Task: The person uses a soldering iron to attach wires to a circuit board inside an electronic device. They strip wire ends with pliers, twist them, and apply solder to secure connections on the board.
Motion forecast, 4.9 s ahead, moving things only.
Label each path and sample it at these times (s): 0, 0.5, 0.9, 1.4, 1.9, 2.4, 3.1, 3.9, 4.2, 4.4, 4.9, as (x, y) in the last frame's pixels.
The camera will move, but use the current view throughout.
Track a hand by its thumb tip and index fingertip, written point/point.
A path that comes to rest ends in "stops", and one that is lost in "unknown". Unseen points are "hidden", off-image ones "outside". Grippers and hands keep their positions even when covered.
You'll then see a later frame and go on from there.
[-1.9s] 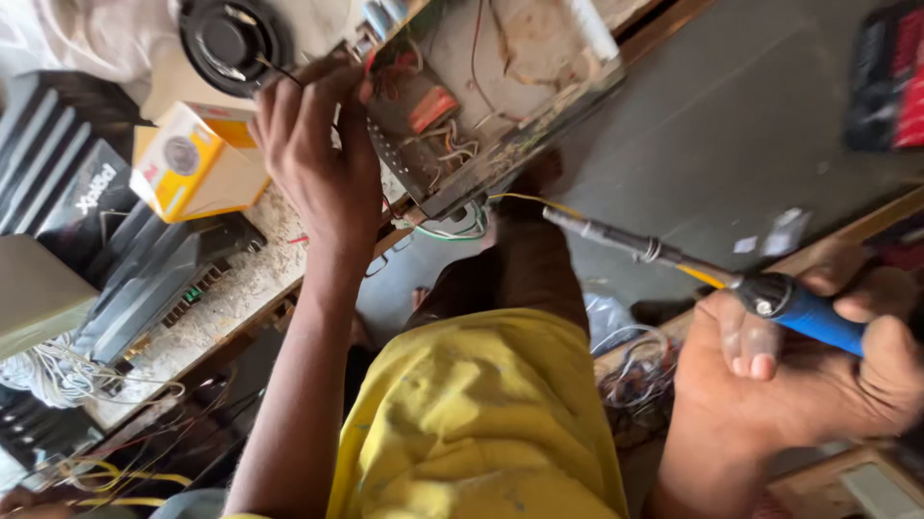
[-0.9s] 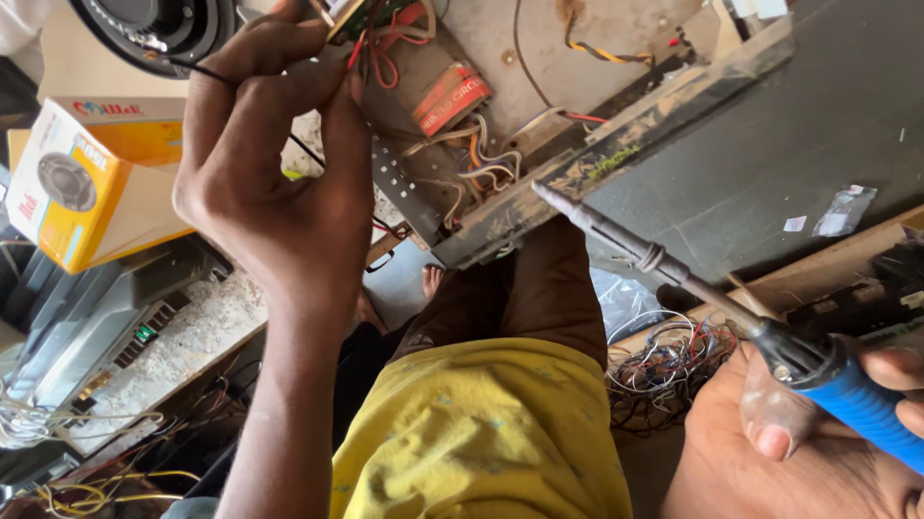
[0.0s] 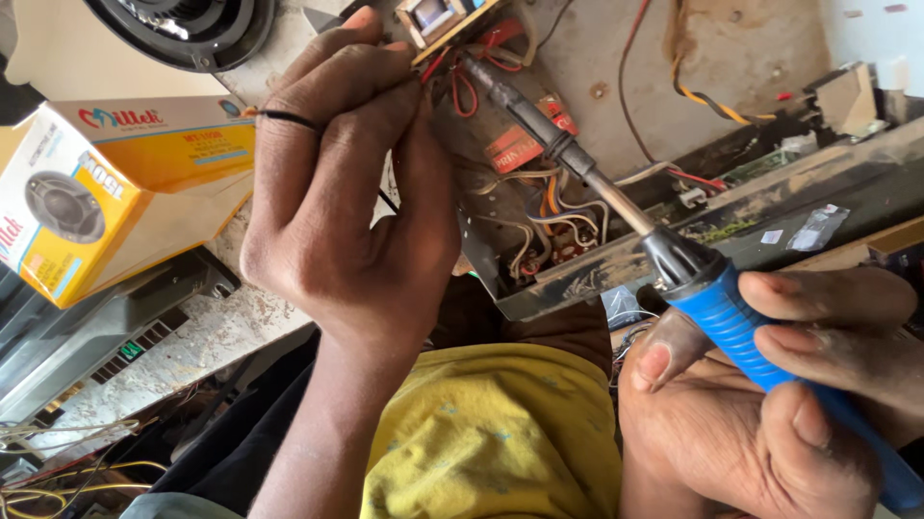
blue-handled soldering iron: (684, 265) (655, 275) (618, 288) (611, 287) (605, 296) (612, 299) (615, 294) (692, 342) (685, 363) (687, 378) (738, 406)
multicolored wire harness with white connector: (387, 199) (386, 202) (384, 203) (379, 205) (377, 206) (380, 206) (380, 206) (377, 202) (371, 193) (362, 187) (428, 256)
left hand: (410, 93)/(414, 95) (413, 85)/(414, 92) (403, 102)/(411, 98) (397, 94)/(407, 101) (392, 94)/(402, 101) (390, 99)/(405, 101) (395, 94)/(405, 101) (387, 94)/(402, 101) (381, 100)/(397, 100) (375, 86)/(391, 97) (326, 194)/(356, 118)
right hand: (777, 410)/(757, 361) (746, 412)/(740, 384) (685, 408)/(688, 401) (645, 405)/(678, 435) (627, 407)/(677, 418) (618, 366)/(678, 405) (628, 343)/(683, 395) (699, 386)/(748, 421) (711, 398)/(760, 427) (726, 409)/(774, 435) (771, 443)/(819, 466)

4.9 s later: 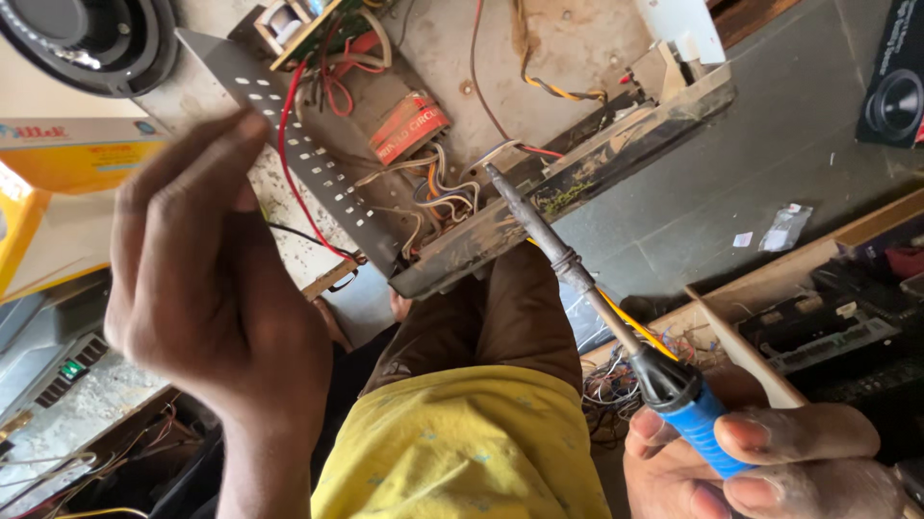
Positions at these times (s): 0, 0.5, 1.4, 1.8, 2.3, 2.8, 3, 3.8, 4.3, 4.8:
blue-handled soldering iron: (664, 382) (693, 374) (669, 328) (673, 312) (920, 432) (816, 169) (724, 127) (657, 119) stops
multicolored wire harness with white connector: (339, 251) (341, 248) (344, 253) (339, 249) (381, 254) (397, 214) (393, 220) (365, 276) (375, 273) (387, 280)
left hand: (235, 197)/(251, 126) (240, 186)/(194, 215) (302, 146)/(289, 124) (286, 125)/(270, 126) (344, 328)/(330, 319) (412, 192)/(425, 191) (403, 205)/(406, 184) (408, 290)/(399, 268) (423, 285)/(411, 265) (433, 274)/(423, 267)
right hand: (702, 418)/(752, 437) (717, 410)/(779, 426) (743, 410)/(774, 388) (771, 393)/(788, 387) outside (909, 102)/outside (762, 38)/(772, 15) (430, 298)/(432, 279) (420, 312)/(425, 291) (423, 311)/(406, 269)

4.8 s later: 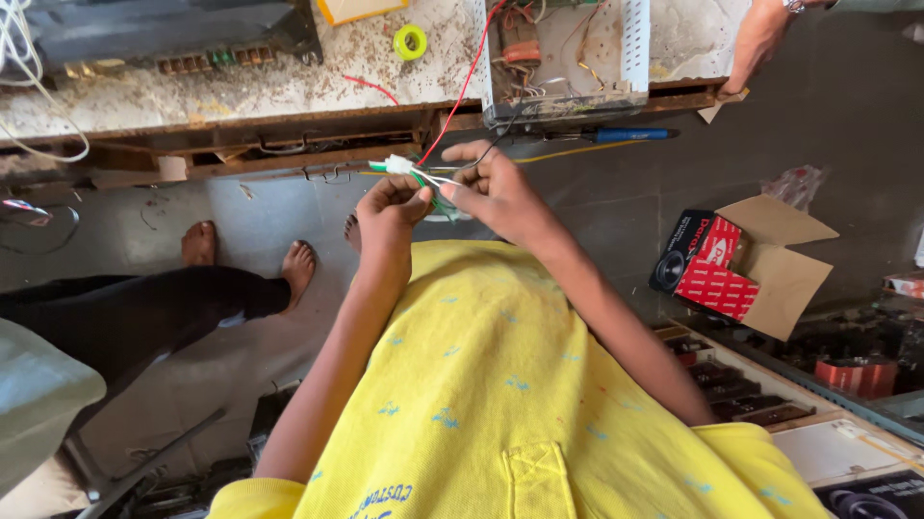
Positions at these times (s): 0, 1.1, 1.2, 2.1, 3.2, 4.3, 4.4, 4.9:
multicolored wire harness with white connector: (403, 166) (466, 142) (473, 135) (513, 149) (520, 140) (542, 143) (539, 148) (528, 161)
left hand: (433, 178)/(428, 172) (426, 181)/(451, 123) (444, 171)/(471, 119) (502, 163)/(507, 140) (507, 142)/(486, 147) (532, 150)/(513, 155) (529, 154)/(511, 156) (507, 170)/(512, 162)
right hand: (437, 180)/(436, 153) (540, 121)/(539, 110) (546, 120)/(546, 107) (581, 135)/(583, 119) (605, 128)/(610, 116) (620, 152)/(616, 109) (623, 163)/(623, 134) (627, 167)/(631, 152)

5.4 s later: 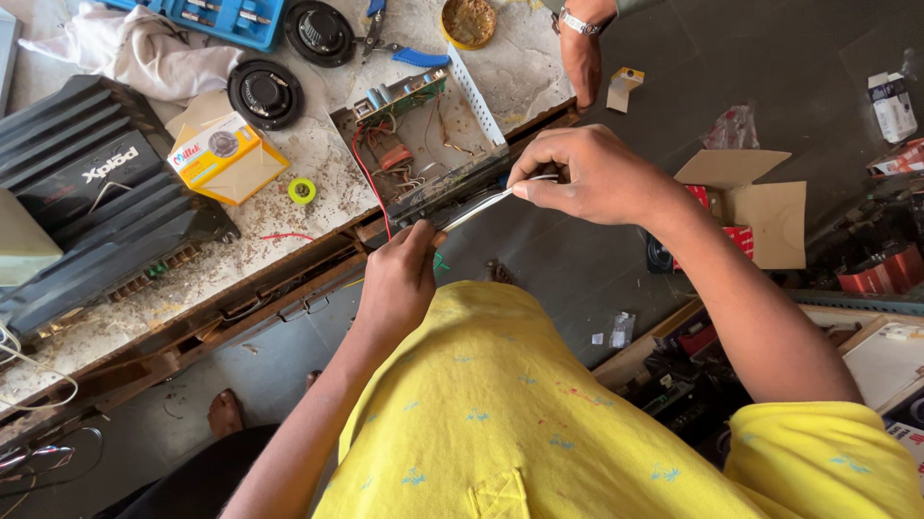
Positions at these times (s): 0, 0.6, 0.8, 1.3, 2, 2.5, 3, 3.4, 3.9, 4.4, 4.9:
multicolored wire harness with white connector: (446, 229) (471, 243) (465, 254) (413, 194) (353, 213) (368, 227) (325, 229) (323, 217) (341, 222) (338, 242) (348, 245)
blue-handled wire stripper pliers: (384, 45) (384, 45) (384, 45) (384, 45) (502, 282) (404, 232) (353, 189) (354, 134) (350, 132) (363, 205) (380, 217)
left hand: (433, 244)/(433, 237) (468, 243)/(463, 242) (462, 260)/(462, 255) (415, 199)/(419, 199) (352, 225)/(354, 224) (368, 237)/(364, 231) (322, 209)/(318, 205) (306, 167)/(307, 167) (319, 199)/(321, 196) (308, 226)/(314, 223) (334, 232)/(330, 235)
right hand: (521, 193)/(519, 181) (494, 237)/(497, 228) (474, 248)/(476, 240) (384, 47)/(388, 27) (486, 296)/(471, 320) (400, 256)/(368, 221) (367, 217)/(333, 191) (331, 156)/(317, 156) (310, 178)/(326, 169) (353, 225)/(337, 204) (370, 240)/(361, 223)

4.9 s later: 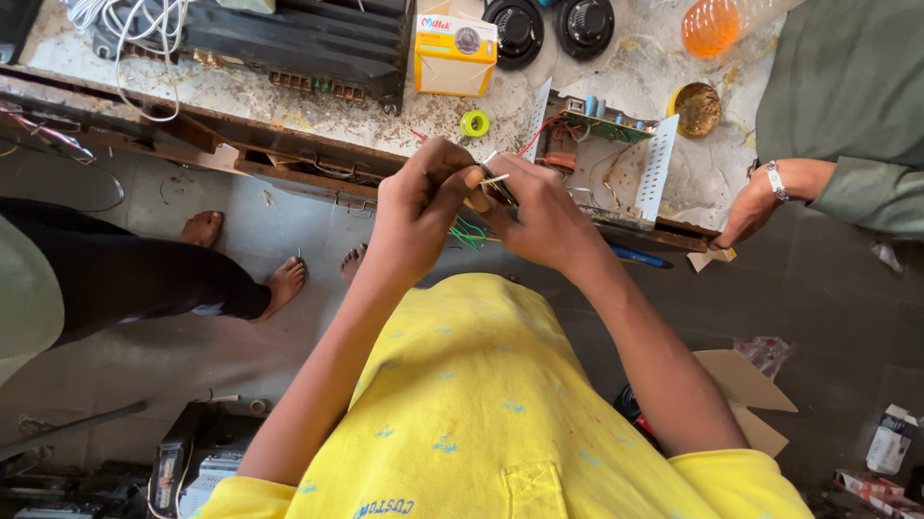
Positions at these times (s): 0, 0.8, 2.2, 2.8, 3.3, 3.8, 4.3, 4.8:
multicolored wire harness with white connector: (474, 195) (480, 193) (470, 216) (475, 201) (488, 202) (489, 205) (470, 187) (414, 194)
blue-handled wire stripper pliers: (500, 193) (515, 200) (506, 218) (522, 200) (509, 193) (512, 209) (499, 186) outside
left hand: (473, 176)/(467, 175) (495, 178)/(462, 198) (508, 226)/(466, 214) (475, 181)/(490, 164) (491, 204)/(499, 190) (495, 214)/(497, 219) (491, 184)/(445, 193) (403, 135)/(406, 93)
right hand: (483, 204)/(489, 186) (498, 192)/(512, 168) (499, 233)/(501, 202) (505, 202)/(515, 183) (521, 209)/(516, 184) (515, 222)/(519, 200) (495, 193)/(496, 158) outside

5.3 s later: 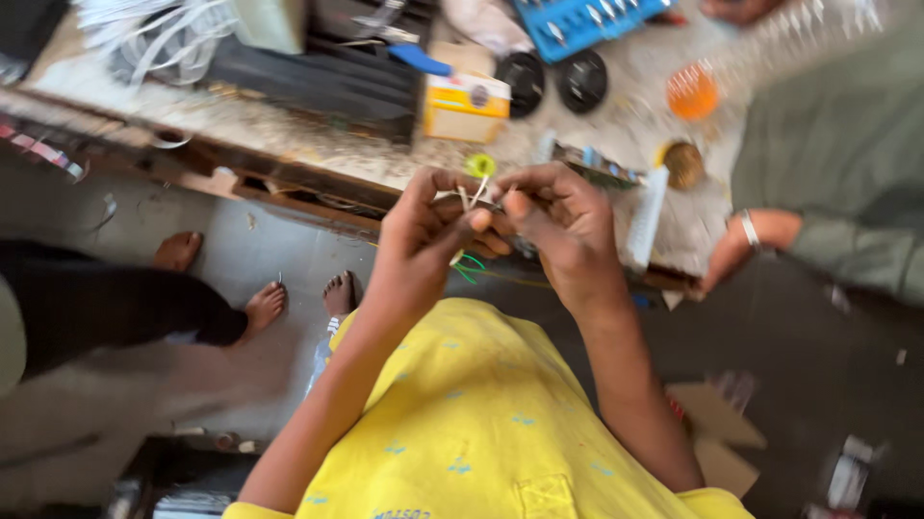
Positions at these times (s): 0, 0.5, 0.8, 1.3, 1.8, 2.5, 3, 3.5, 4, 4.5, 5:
multicolored wire harness with white connector: (468, 216) (529, 252) (526, 253) (515, 263) (517, 258) (537, 261) (537, 256) (539, 254) (549, 267) (559, 280) (549, 268)
left hand: (484, 209)/(475, 179) (529, 254)/(531, 245) (546, 266)/(543, 257) (532, 271)/(539, 248) (519, 262)/(531, 247) (531, 249)/(549, 239) (544, 247)/(554, 236) (546, 252)/(553, 240) (551, 263)/(549, 260) (564, 289)/(552, 283) (573, 288)/(569, 264)
right hand: (520, 197)/(512, 186) (566, 241)/(574, 236) (579, 253)/(578, 245) (566, 264)/(613, 224) (557, 277)/(570, 264) (573, 273)/(581, 260) (573, 268)/(578, 264) (577, 269)/(591, 260) (584, 275)/(596, 266) (593, 292)/(598, 276) (601, 278)/(606, 273)

